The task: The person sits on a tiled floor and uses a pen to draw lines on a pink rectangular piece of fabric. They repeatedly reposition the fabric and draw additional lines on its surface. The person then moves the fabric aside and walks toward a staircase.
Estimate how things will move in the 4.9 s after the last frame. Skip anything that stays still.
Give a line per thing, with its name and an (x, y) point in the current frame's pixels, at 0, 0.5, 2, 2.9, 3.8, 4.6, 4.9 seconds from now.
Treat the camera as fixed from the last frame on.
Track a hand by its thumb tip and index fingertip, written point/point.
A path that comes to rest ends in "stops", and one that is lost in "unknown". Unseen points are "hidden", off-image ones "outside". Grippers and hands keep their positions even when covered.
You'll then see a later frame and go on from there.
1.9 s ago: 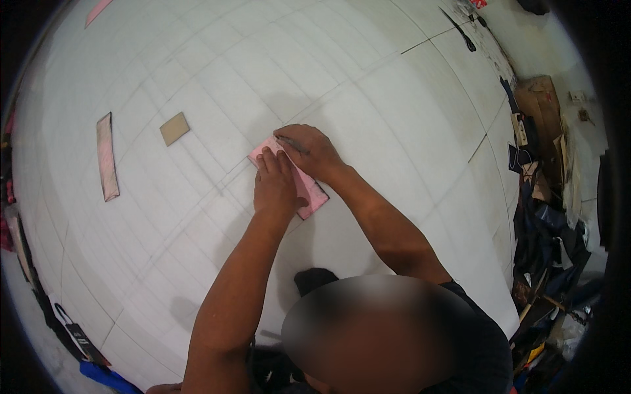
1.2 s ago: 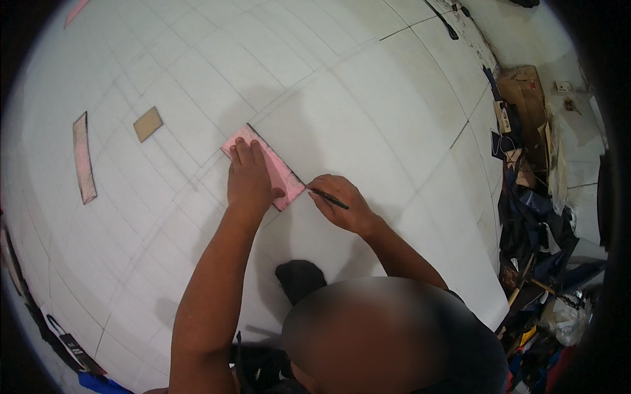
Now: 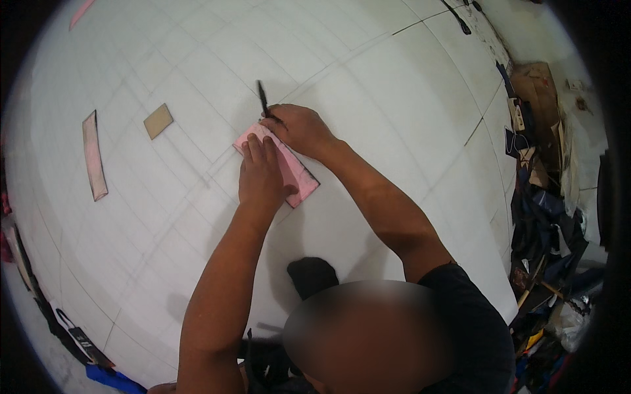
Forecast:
wide pink rectangular fabric piece: (281, 164) (280, 163) (277, 165) (303, 141) stops
black pen: (263, 100) (328, 202) (308, 227) (337, 179) (339, 178) (340, 179) (342, 134)
left hand: (292, 190)/(263, 138) (290, 189)/(263, 137) (289, 189)/(264, 141) (311, 166)/(285, 132) (308, 161)/(281, 128) (309, 170)/(290, 125) (310, 170)/(292, 124)
right hand: (266, 122)/(272, 119) (309, 209)/(308, 203) (300, 222)/(299, 209) (327, 173)/(331, 157) (328, 170)/(332, 154) (330, 169)/(333, 153) (326, 119)/(324, 105)

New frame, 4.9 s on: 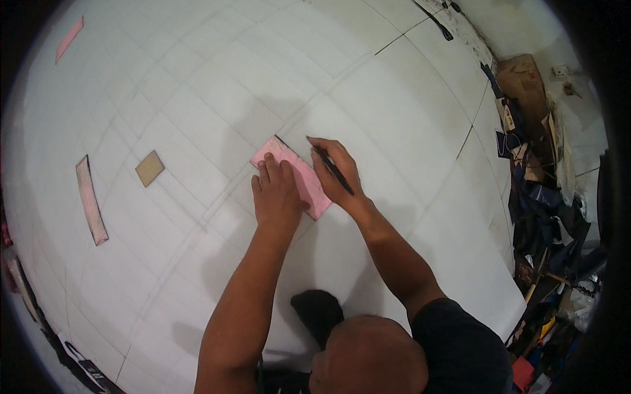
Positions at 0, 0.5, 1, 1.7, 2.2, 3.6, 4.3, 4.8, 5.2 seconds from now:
black pen: (332, 168) (301, 141) (361, 208) (304, 144) (362, 203) (350, 213) (317, 152) (335, 183) (362, 212)
right hand: (315, 155)/(312, 139) (288, 142)/(283, 136) (345, 202)/(342, 195) (311, 168)/(317, 163) (345, 199)/(342, 192) (340, 209)/(342, 198) (302, 153)/(298, 142) (322, 180)/(317, 167) (350, 210)/(346, 199)

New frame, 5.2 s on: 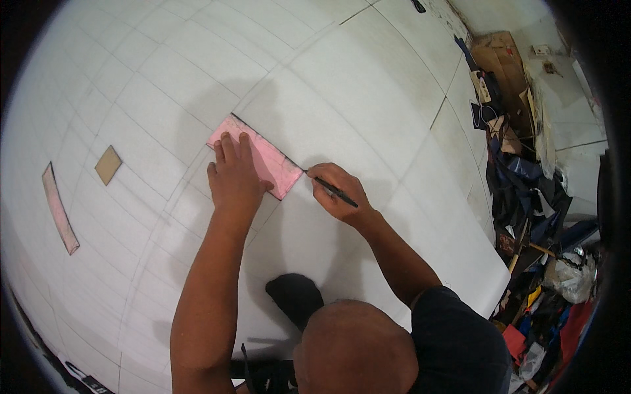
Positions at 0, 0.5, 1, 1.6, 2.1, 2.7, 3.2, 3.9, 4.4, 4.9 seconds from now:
black pen: (331, 188) (315, 201) (325, 186) (338, 176) (305, 182) (290, 154) (299, 163) (320, 189) (334, 171) (318, 203)
right hand: (318, 187)/(313, 175) (313, 192)/(306, 180) (302, 195)/(304, 189) (313, 177)/(315, 171) (287, 179)/(286, 170) (272, 161)/(273, 158) (282, 170)/(282, 165) (299, 198)/(298, 193) (311, 176)/(311, 176) (306, 197)/(301, 186)

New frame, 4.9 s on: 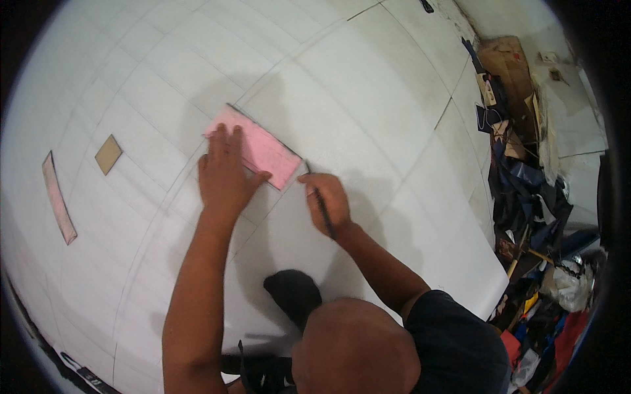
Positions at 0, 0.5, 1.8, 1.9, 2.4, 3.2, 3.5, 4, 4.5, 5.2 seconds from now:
wide pink rectangular fabric piece: (253, 146) (206, 131) (206, 131) (206, 131) (206, 131) (298, 124) (281, 124) stops
black pen: (319, 199) (297, 214) (319, 157) (321, 115) (245, 106) (317, 127) (298, 123) stops
left hand: (262, 173)/(234, 125) (231, 255)/(192, 233) (250, 230)/(211, 215) (243, 215)/(204, 208) (244, 226)/(192, 210) (254, 197)/(212, 173) (289, 155)/(252, 119) (288, 158)/(248, 122) (286, 160)/(247, 124) (287, 166)/(249, 125)
right hand: (308, 192)/(302, 181) (286, 217)/(284, 204) (306, 166)/(303, 153) (313, 124)/(312, 116) (239, 116)/(223, 104) (310, 143)/(294, 127) (294, 139)/(276, 125) (290, 138)/(271, 125) unknown

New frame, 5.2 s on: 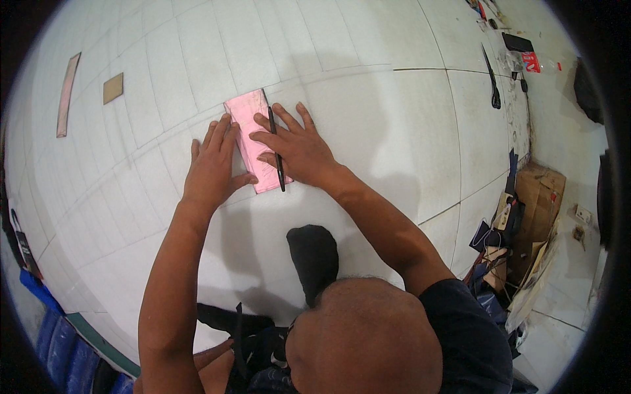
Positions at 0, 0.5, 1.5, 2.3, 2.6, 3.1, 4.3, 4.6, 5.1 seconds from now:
black pen: (276, 147) (275, 147) (289, 195) (326, 184) (320, 187) (329, 185) (292, 98) (283, 114) (309, 200)
right hand: (261, 159)/(254, 135) (261, 158)/(254, 135) (273, 201)/(272, 194) (303, 188)/(306, 183) (299, 188)/(301, 183) (308, 186)/(310, 180) (278, 98)/(277, 89) (273, 109)/(271, 96) (300, 198)/(298, 186)

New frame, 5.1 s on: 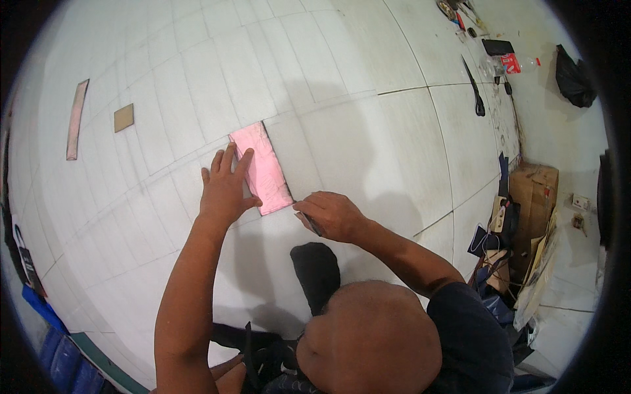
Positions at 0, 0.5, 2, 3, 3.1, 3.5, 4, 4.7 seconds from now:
wide pink rectangular fabric piece: (262, 169) (261, 168) (284, 169) (291, 156) stops
black pen: (309, 220) (309, 196) (328, 194) (322, 186) (322, 185) (323, 186) (322, 187) (341, 191)
right hand: (301, 219)/(298, 208) (299, 202)/(300, 197) (316, 190)/(315, 178) (312, 185)/(310, 170) (312, 184)/(311, 169) (311, 185)/(311, 169) (309, 187)/(310, 171) (327, 189)/(328, 171)

